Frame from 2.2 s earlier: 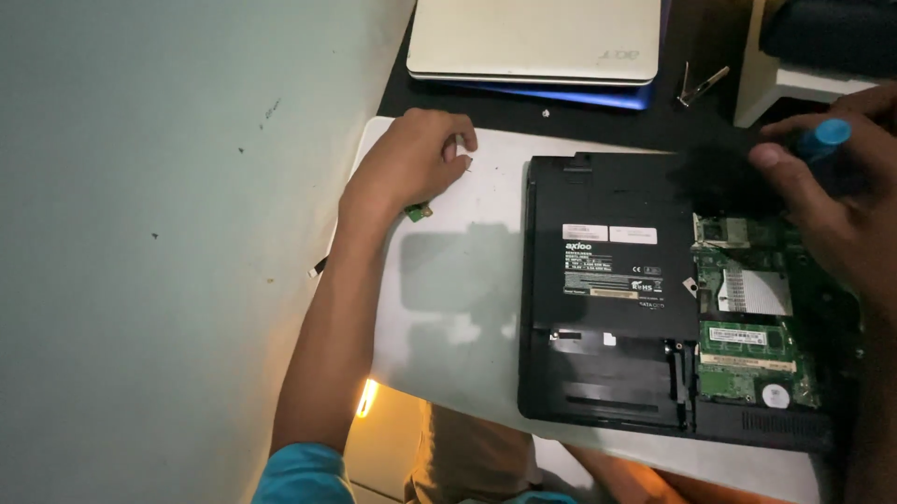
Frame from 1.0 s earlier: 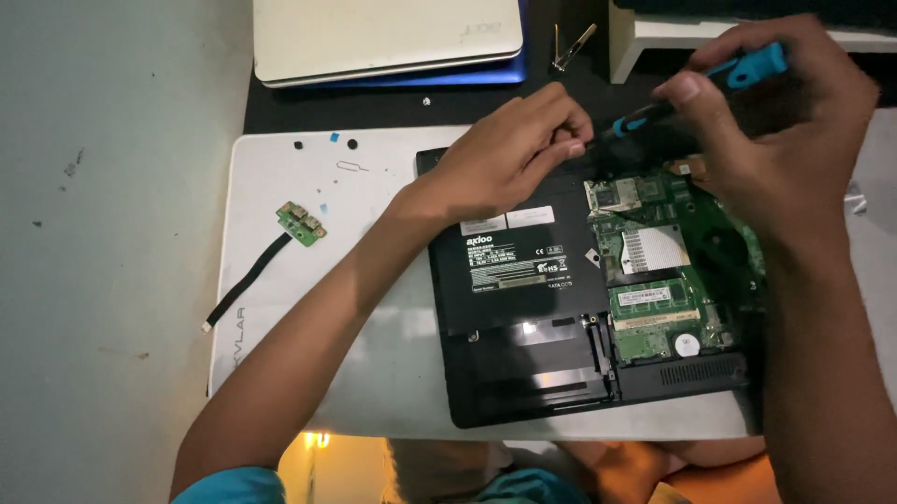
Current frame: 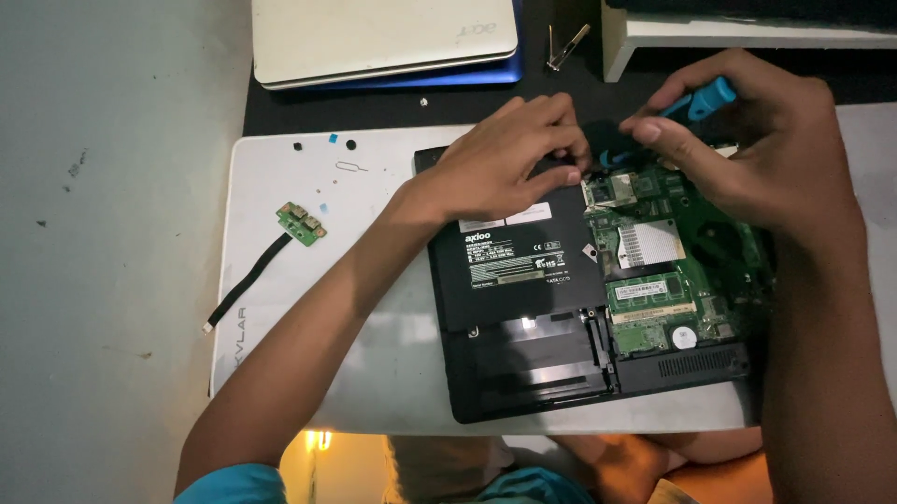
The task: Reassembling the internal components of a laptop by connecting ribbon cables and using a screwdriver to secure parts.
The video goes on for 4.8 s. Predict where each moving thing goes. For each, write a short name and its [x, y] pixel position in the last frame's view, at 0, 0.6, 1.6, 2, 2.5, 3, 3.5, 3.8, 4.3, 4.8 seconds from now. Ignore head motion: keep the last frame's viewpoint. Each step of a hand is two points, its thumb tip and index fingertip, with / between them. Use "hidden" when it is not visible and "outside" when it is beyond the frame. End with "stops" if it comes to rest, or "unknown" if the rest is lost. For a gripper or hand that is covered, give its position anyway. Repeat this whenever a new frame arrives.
blue and black screwdriver: [659, 123] [654, 127] [649, 123] [629, 117] [640, 121] [639, 128] [643, 128] [619, 125] [617, 123] [630, 125]
left hand: [578, 175]/[571, 172] [568, 174]/[570, 167] [563, 176]/[564, 171] [560, 175]/[561, 172] [560, 177]/[562, 166] [576, 176]/[565, 172] [570, 176]/[570, 170] [565, 180]/[566, 166] [550, 182]/[570, 168] [560, 187]/[578, 148]
right hand: [642, 138]/[665, 99] [630, 139]/[656, 105] [623, 140]/[651, 100] [606, 126]/[630, 95] [620, 129]/[647, 99] [619, 134]/[648, 107] [622, 138]/[643, 102] [627, 122]/[633, 114] [602, 122]/[636, 93] [605, 112]/[670, 100]

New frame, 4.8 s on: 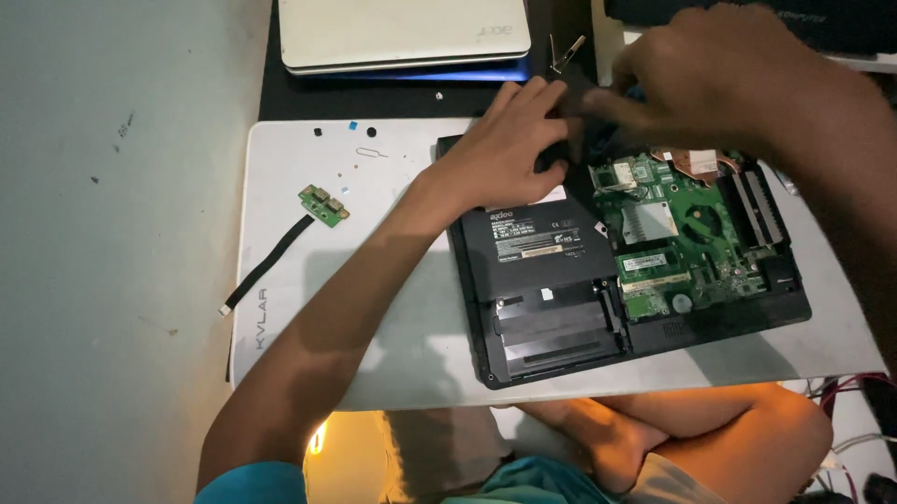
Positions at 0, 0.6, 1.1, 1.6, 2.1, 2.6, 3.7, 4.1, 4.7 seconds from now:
blue and black screwdriver: [617, 119] [627, 103] [624, 106] [623, 112] [628, 99] [637, 100] [629, 106] [638, 112] [635, 119]
left hand: [555, 174]/[570, 142] [605, 162]/[612, 119] [592, 149]/[604, 127] [600, 151]/[610, 118] [572, 133]/[594, 114] [572, 133]/[589, 132] [561, 133]/[588, 115] [560, 139]/[588, 130] [568, 146]/[583, 139]
right hand: [596, 106]/[649, 99] [609, 95]/[643, 96] [600, 117]/[647, 89] [629, 78]/[664, 105] [625, 109]/[653, 89] [626, 127]/[641, 94] [636, 124]/[643, 99] [639, 127]/[647, 104] [647, 138]/[644, 119]

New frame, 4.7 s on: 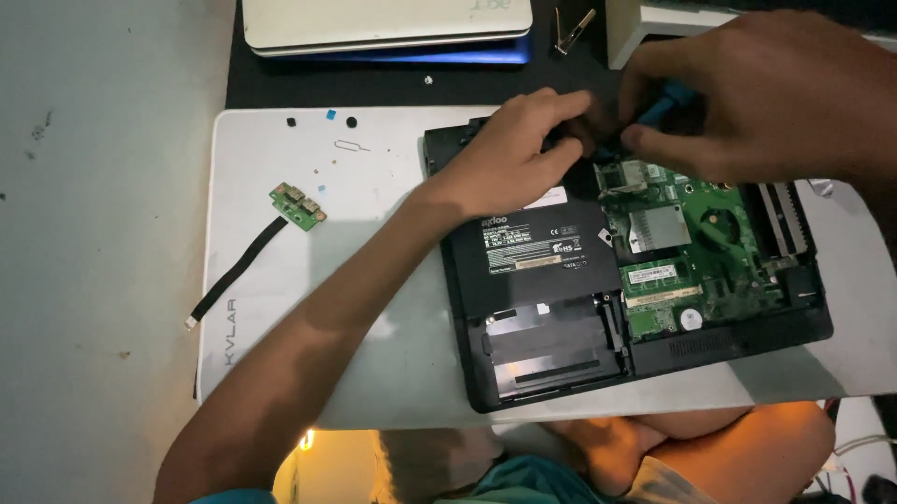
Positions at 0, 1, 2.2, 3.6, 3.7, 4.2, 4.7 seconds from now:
blue and black screwdriver: [650, 115] [639, 104] [636, 112] [640, 107] [642, 108] [641, 124] [798, 221]
left hand: [574, 146]/[592, 137] [566, 142]/[587, 134] [560, 152]/[590, 120] [547, 119]/[577, 106] [547, 116]/[577, 103] [553, 131]/[579, 117] [633, 257]/[616, 157]
right hand: [662, 138]/[660, 115] [634, 118]/[655, 99] [615, 128]/[656, 88] [630, 142]/[652, 95] [631, 155]/[640, 83] [637, 151]/[630, 130] [795, 239]/[789, 213]

